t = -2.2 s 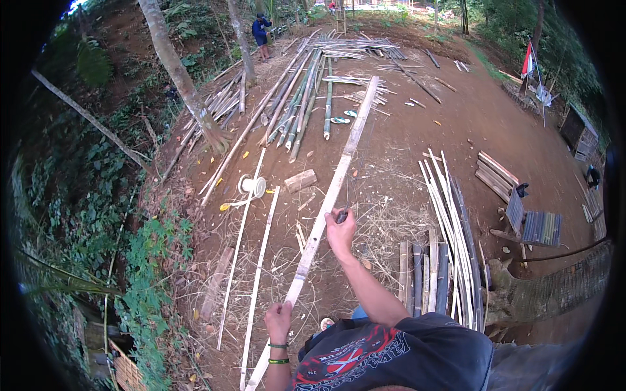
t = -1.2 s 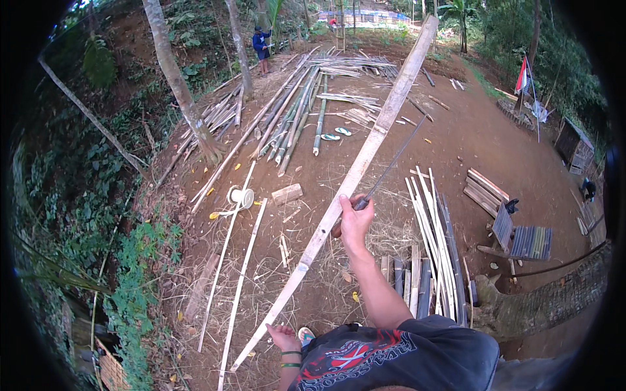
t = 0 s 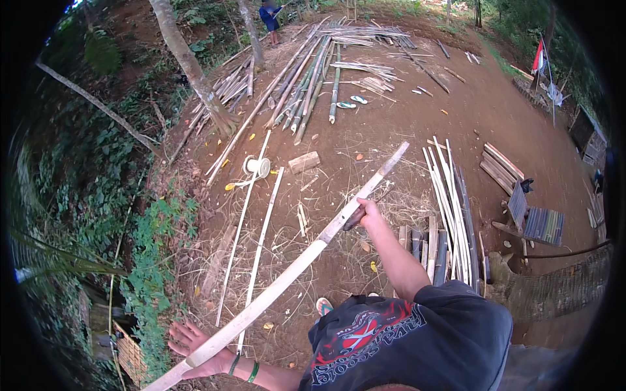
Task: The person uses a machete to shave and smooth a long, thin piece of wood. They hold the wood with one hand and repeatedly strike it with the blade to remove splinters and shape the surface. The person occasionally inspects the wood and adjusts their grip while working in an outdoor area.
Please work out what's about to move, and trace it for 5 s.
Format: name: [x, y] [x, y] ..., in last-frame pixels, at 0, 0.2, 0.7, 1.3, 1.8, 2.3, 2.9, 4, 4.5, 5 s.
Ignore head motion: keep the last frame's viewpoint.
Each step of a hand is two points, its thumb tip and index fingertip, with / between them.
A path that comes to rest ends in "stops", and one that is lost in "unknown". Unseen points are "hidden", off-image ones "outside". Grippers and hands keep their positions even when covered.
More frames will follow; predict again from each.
long split bamboo slat: [293, 269] [295, 273] [247, 281] [253, 240] [280, 247] [289, 250] [259, 266] [241, 278] [262, 237] [210, 188]
machete: [360, 211] [367, 214] [393, 267] [344, 243] [344, 256] [314, 261] [353, 257] [355, 239] [378, 220] [360, 194]
left hand: [181, 374]/[175, 337] [179, 366]/[196, 355] [225, 280]/[238, 284] [284, 224]/[286, 233] [303, 229]/[304, 240] [303, 233]/[305, 243] [291, 243]/[294, 249] [259, 256]/[269, 262] [331, 203]/[331, 210] [294, 172]/[296, 178]
right hand: [357, 197]/[356, 197] [359, 210]/[356, 212] [395, 276]/[396, 280] [355, 274]/[364, 276] [351, 275]/[358, 279] [347, 275]/[351, 278] [363, 270]/[364, 270] [364, 254]/[368, 254] [388, 242]/[392, 244] [368, 216]/[370, 218]

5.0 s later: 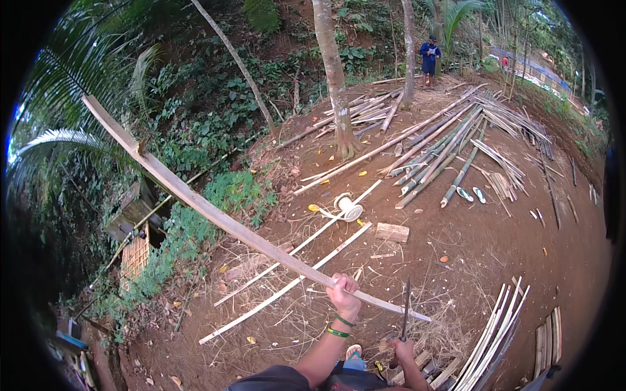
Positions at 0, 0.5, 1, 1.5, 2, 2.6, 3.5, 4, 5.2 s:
long split bamboo slat: [254, 240] [287, 235] [342, 331] [334, 343] [199, 323] [237, 353] outside hidden outside
machete: [405, 318] [430, 311] [443, 317] [425, 340] [402, 367] [329, 382] outside outside outside
left hand: [345, 280]/[344, 285] [405, 299]/[403, 301] [269, 355]/[311, 267] [196, 370]/[245, 293] [136, 297]/[170, 271] [66, 287]/[84, 289] unknown
right hand: [393, 342]/[393, 345] [415, 336]/[414, 338] [425, 342]/[422, 346] [413, 367]/[416, 372] [385, 389]/outside outside outside outside outside

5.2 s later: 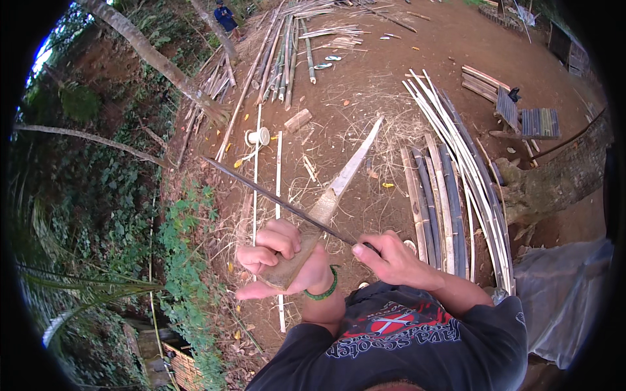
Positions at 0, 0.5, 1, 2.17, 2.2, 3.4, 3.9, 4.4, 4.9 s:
long split bamboo slat: [330, 198] [342, 194] [347, 218] [376, 225] [376, 225] [381, 223] [382, 224] [371, 222] [377, 219]
machete: [293, 210] [332, 149] [290, 177] [277, 225] [277, 225] [285, 224] [294, 223] [288, 233] [342, 220]
left hand: [238, 302]/[275, 259] [285, 300]/[280, 231] [324, 284]/[294, 252] [335, 300]/[308, 270] [336, 300]/[309, 271] [340, 303]/[313, 271] [342, 283]/[318, 266] unknown
right hand: [356, 245]/[366, 255] [381, 245]/[374, 273] [358, 295]/[355, 308] [349, 321]/[361, 309] [349, 321]/[361, 309] [353, 324]/[363, 311] [356, 314]/[366, 305] [349, 314]/[360, 307] [369, 283]/[372, 287]

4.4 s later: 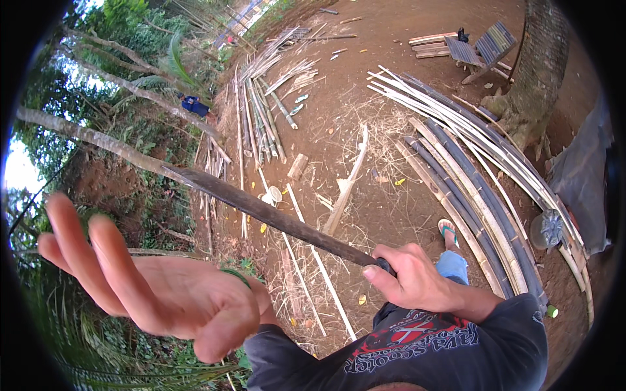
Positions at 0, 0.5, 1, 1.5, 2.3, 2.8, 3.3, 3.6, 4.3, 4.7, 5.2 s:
long split bamboo slat: [346, 189] [355, 188] [351, 181] [338, 179] [302, 149] [289, 137] [275, 132] [258, 156] [258, 190] [247, 212] [262, 226]
machete: [286, 223] [328, 201] [308, 183] [342, 197] [343, 156] [323, 154] [375, 166] [370, 178] [293, 179] [267, 174] [258, 198]
left hand: [212, 343]/[126, 196] [341, 144]/[316, 69] [338, 235]/[326, 229] [310, 217]/[301, 215] [225, 194]/[221, 189] [188, 187]/[191, 188] [187, 182]/[186, 180] [197, 200]/[186, 207] [219, 226]/[218, 212] [237, 260]/[219, 235] [255, 273]/[237, 256]
right hand: [364, 273]/[379, 269] [373, 242]/[387, 250] [362, 231]/[373, 239] [370, 213]/[384, 230] [361, 163]/[375, 180] [351, 152]/[365, 164] [385, 172]/[396, 187] [387, 189]/[398, 203] [337, 194]/[355, 210] [316, 186]/[344, 193] [298, 189]/[333, 198]

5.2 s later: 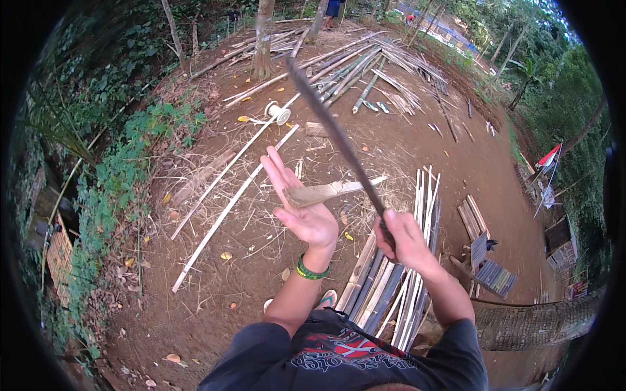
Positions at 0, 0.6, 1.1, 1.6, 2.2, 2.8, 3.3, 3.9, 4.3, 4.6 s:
long split bamboo slat: [335, 190] [347, 185] [356, 190] [382, 173] [421, 168] [446, 189] [444, 222] [436, 228] [432, 212] [441, 207]
machete: [347, 154] [356, 169] [363, 196] [493, 146] [395, 189] [386, 197] [450, 195] [376, 210] [371, 223] [391, 217]
left hand: [271, 212]/[262, 158] [282, 202]/[272, 143] [309, 183]/[299, 142] [332, 170]/[320, 120] [364, 146]/[388, 123] [353, 162]/[416, 148] [394, 187]/[423, 209] [361, 206]/[388, 225] [349, 210]/[370, 223] [384, 215]/[389, 228]
right hand: [389, 211]/[385, 244] [384, 210]/[382, 239] [370, 234]/[371, 242] [457, 229]/[427, 234] [397, 227]/[393, 243] [391, 262]/[382, 275] [419, 273]/[410, 275] [386, 263]/[380, 271] [373, 249]/[377, 261] [386, 239]/[388, 244]

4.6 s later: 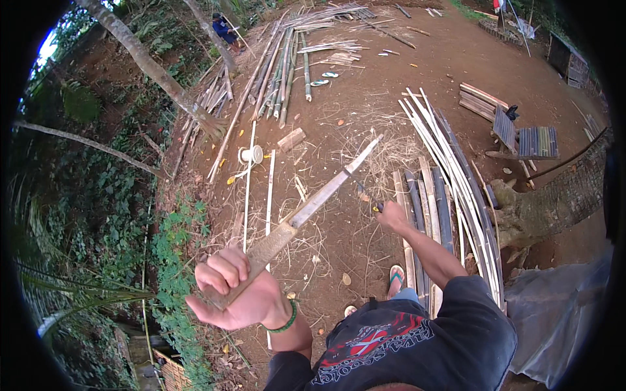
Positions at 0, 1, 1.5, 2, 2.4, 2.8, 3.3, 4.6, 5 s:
long split bamboo slat: [303, 213] [328, 177] [331, 173] [304, 168] [239, 170] [194, 214] [186, 250] [299, 324] [315, 332]
machete: [364, 191] [372, 180] [381, 187] [380, 238] [388, 204] [356, 194] [327, 221] [264, 327] [278, 338]
left hand: [180, 305]/[219, 295] [182, 292]/[228, 282] [186, 286]/[236, 278] [142, 249]/[177, 244] [78, 252]/[107, 237] [124, 229]/[118, 232] [148, 257]/[143, 255] [287, 333]/[279, 343] [299, 343]/[293, 353]
right hand: [374, 213]/[380, 216] [385, 196]/[389, 198] [392, 208]/[394, 207] [385, 248]/[392, 249] [400, 235]/[409, 240] [364, 243]/[375, 251] [343, 279]/[359, 287] outside/[371, 388] outside

